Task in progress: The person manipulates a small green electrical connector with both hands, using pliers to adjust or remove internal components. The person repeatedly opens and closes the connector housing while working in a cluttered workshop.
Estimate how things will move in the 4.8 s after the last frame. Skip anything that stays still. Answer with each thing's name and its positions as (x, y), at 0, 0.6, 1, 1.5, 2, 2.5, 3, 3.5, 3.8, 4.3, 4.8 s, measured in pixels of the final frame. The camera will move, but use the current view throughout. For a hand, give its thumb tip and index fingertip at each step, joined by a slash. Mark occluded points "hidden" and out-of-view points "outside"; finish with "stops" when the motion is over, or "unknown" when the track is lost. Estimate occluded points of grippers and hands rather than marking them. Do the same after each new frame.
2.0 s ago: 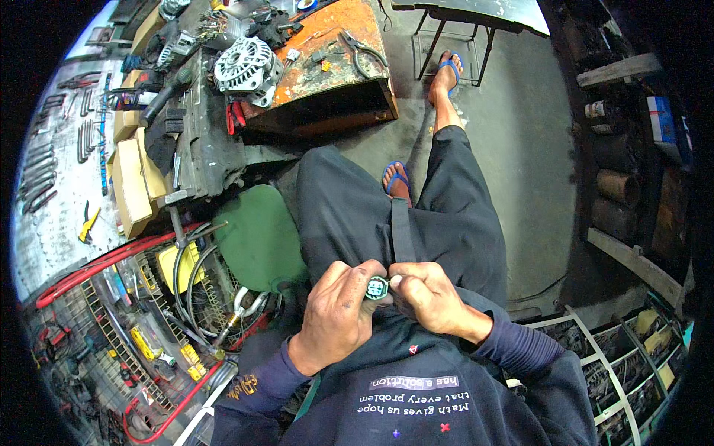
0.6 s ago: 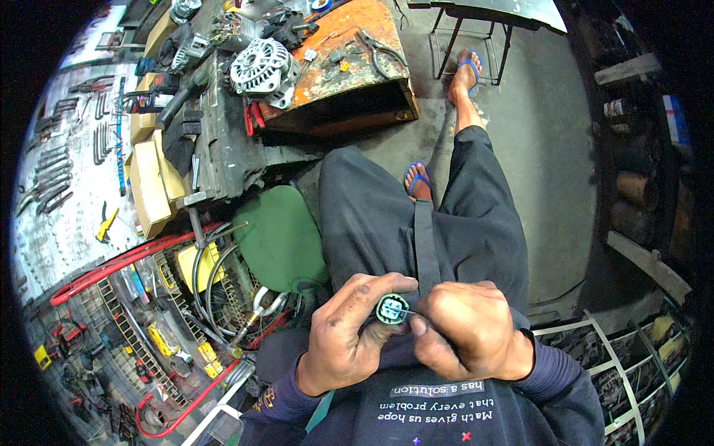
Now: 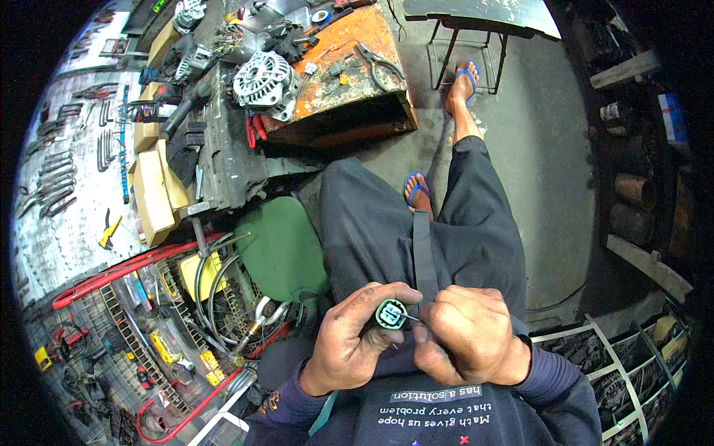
thin metal pick with looped end: (413, 319) (501, 223) (604, 243) (683, 267) hidden hidden hidden hidden hidden hidden hidden
left hand: (412, 339)/(410, 290) (425, 440)/(438, 401) unknown
right hand: (407, 351)/(433, 332) (511, 234)/(501, 237) (548, 196)/(537, 209) (690, 272)/(676, 282) unknown

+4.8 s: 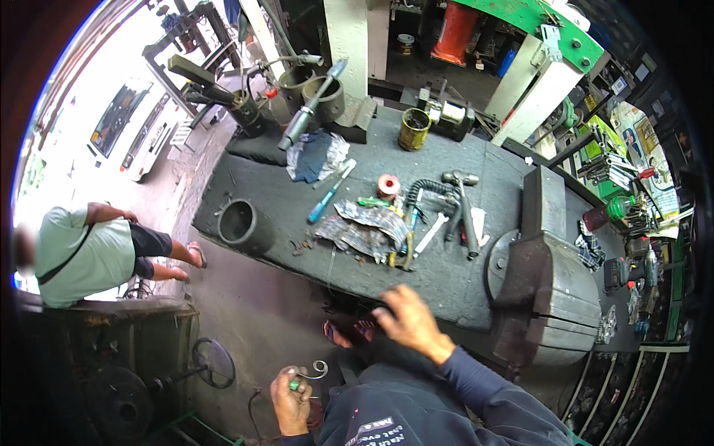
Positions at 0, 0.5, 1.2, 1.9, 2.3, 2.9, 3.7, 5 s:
green electrical connector: (295, 386) (251, 324) (281, 309) (327, 289) (323, 276) hidden hidden hidden
thin metal pick with looped end: (314, 374) (272, 322) (297, 312) (345, 301) (340, 290) hidden hidden hidden
dirty gray patterned rag: (363, 231) (378, 220) (510, 209) (487, 225) (487, 225) (487, 225) hidden hidden
left hand: (289, 371)/(294, 370) (253, 308)/(256, 310) (285, 296)/(289, 295) (336, 285)/(340, 286) (337, 275)/(345, 277) (413, 358)/(409, 360) (433, 345)/(438, 338) outside
right hand: (378, 315)/(381, 296) (408, 223)/(408, 216) (519, 226)/(529, 221) (370, 309)/(373, 288) (388, 295)/(396, 286) (354, 434)/(347, 434) outside outside

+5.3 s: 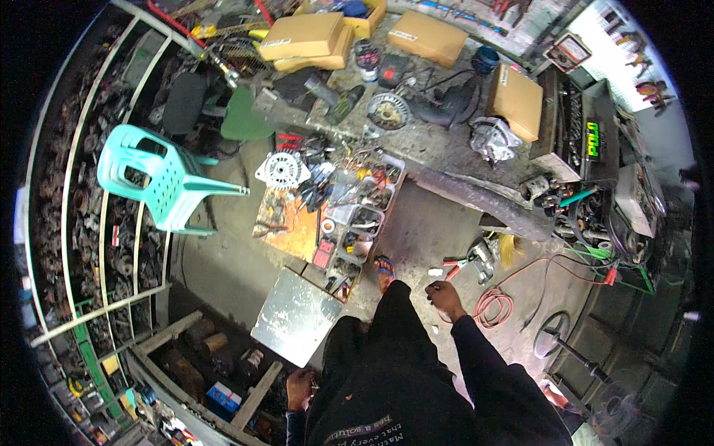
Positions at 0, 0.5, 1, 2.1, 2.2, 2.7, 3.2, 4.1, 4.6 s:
green electrical connector: hidden hidden hidden (267, 406) (264, 407) (226, 432) (178, 382) (100, 275) (91, 249)
thin metal pick with looped end: (431, 301) (427, 293) (403, 287) (281, 390) (278, 393) (234, 420) (190, 360) (98, 283) (89, 260)
left hand: (309, 373)/(313, 371) (308, 366)/(310, 366) (313, 385)/(314, 382) (270, 396)/(273, 392) (268, 398)/(270, 394) (228, 425)/(231, 425) (178, 381)/(178, 375) (103, 287)/(99, 270) (90, 261)/(94, 247)
right hand: (425, 288)/(425, 292) (421, 283)/(422, 285) (397, 278)/(401, 278) (282, 394)/(281, 389) (280, 395)/(278, 391) (232, 421)/(235, 422) (194, 363)/(191, 357) (100, 288)/(98, 285) (90, 265)/(90, 265)

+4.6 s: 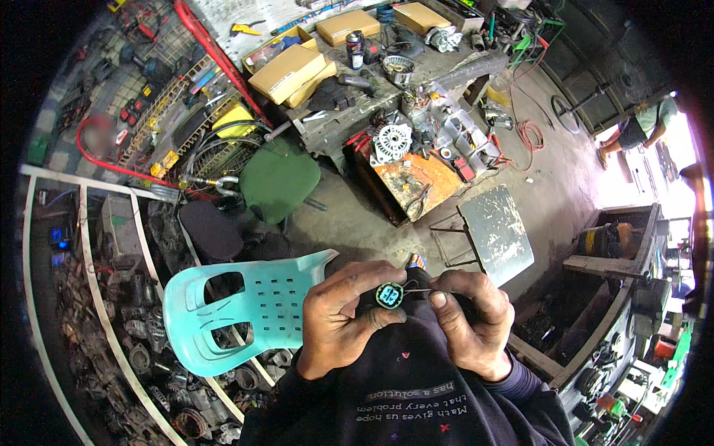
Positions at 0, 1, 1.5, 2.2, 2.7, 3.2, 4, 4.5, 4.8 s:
green electrical connector: (389, 295) (441, 261) (444, 266) (441, 273) (445, 277) (445, 262) (426, 251) (440, 240) (451, 246)
thin metal pick with looped end: (421, 291) (473, 259) (471, 276) (461, 284) (462, 285) (465, 263) (441, 248) (456, 241) (473, 248)
left hand: (404, 320)/(398, 272) (452, 279)/(455, 234) (453, 284)/(455, 236) (427, 286)/(449, 245) (430, 282)/(460, 248) (449, 277)/(456, 242) (427, 259)/(434, 236) (448, 251)/(443, 222) (462, 261)/(453, 225)
right hand: (430, 297)/(438, 286) (470, 267)/(478, 251) (466, 288)/(477, 268) (461, 305)/(477, 287) (462, 310)/(475, 284) (471, 273)/(471, 268) (440, 252)/(433, 259) (460, 250)/(459, 246) (474, 261)/(485, 244)

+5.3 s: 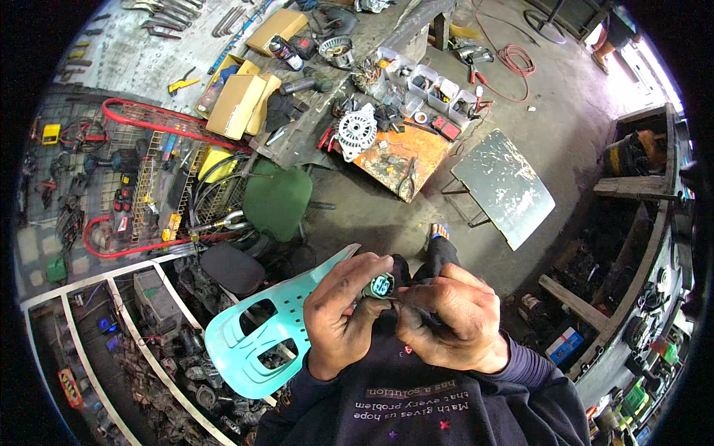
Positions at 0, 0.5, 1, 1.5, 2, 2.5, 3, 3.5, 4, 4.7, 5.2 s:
green electrical connector: (380, 287) (381, 293) (387, 300) (394, 296) (397, 304) (398, 307) (398, 312) (398, 304) (390, 296) (387, 274) (383, 276)
thin metal pick with looped end: (394, 298) (397, 305) (401, 314) (413, 308) (413, 314) (416, 308) (416, 323) (413, 310) (405, 294) (406, 280) (404, 279)
left hand: (395, 298)/(379, 258) (391, 303)/(383, 266) (393, 309)/(393, 273) (407, 310)/(398, 265) (414, 318)/(403, 272) (413, 327)/(405, 273) (411, 329)/(409, 283) (408, 326)/(409, 270) (405, 313)/(401, 265) (390, 296)/(391, 250) (389, 289)/(389, 251)
right hand: (401, 311)/(409, 303) (400, 325)/(401, 314) (405, 328)/(419, 318) (428, 320)/(428, 310) (425, 321)/(426, 314) (422, 329)/(429, 312) (421, 333)/(431, 319) (419, 324)/(427, 311) (414, 311)/(416, 296) (408, 292)/(422, 283) (398, 285)/(411, 279)

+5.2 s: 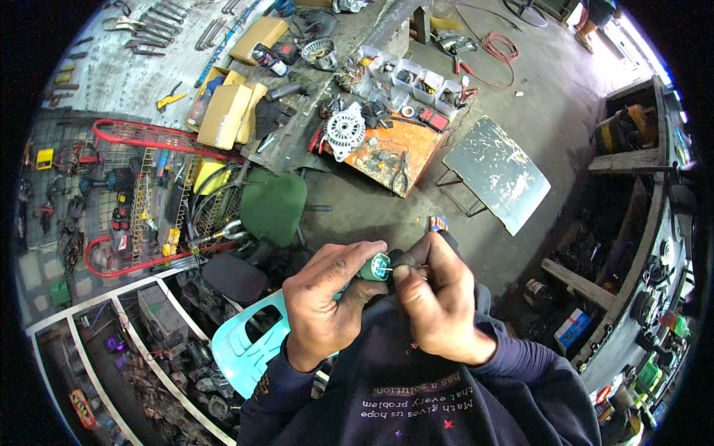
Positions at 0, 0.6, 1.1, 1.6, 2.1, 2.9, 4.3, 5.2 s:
green electrical connector: (376, 266) (371, 256) (377, 256) (381, 257) (375, 255) (366, 254) (369, 224) (358, 240)
thin metal pick with looped end: (397, 268) (407, 292) (404, 285) (400, 278) (396, 270) (374, 263) hidden (377, 256)
left hand: (384, 279)/(379, 241) (383, 266)/(367, 232) (379, 267)/(379, 235) (388, 267)/(384, 238) (383, 266)/(381, 239) (364, 267)/(370, 238) (369, 236)/(365, 213) (361, 253)/(357, 220)
right hand: (392, 275)/(404, 268) (394, 247)/(393, 258) (396, 252)/(397, 268) (398, 253)/(403, 263) (411, 281)/(387, 277) (399, 302)/(399, 279) (380, 249)/(384, 234) (390, 267)/(385, 253)

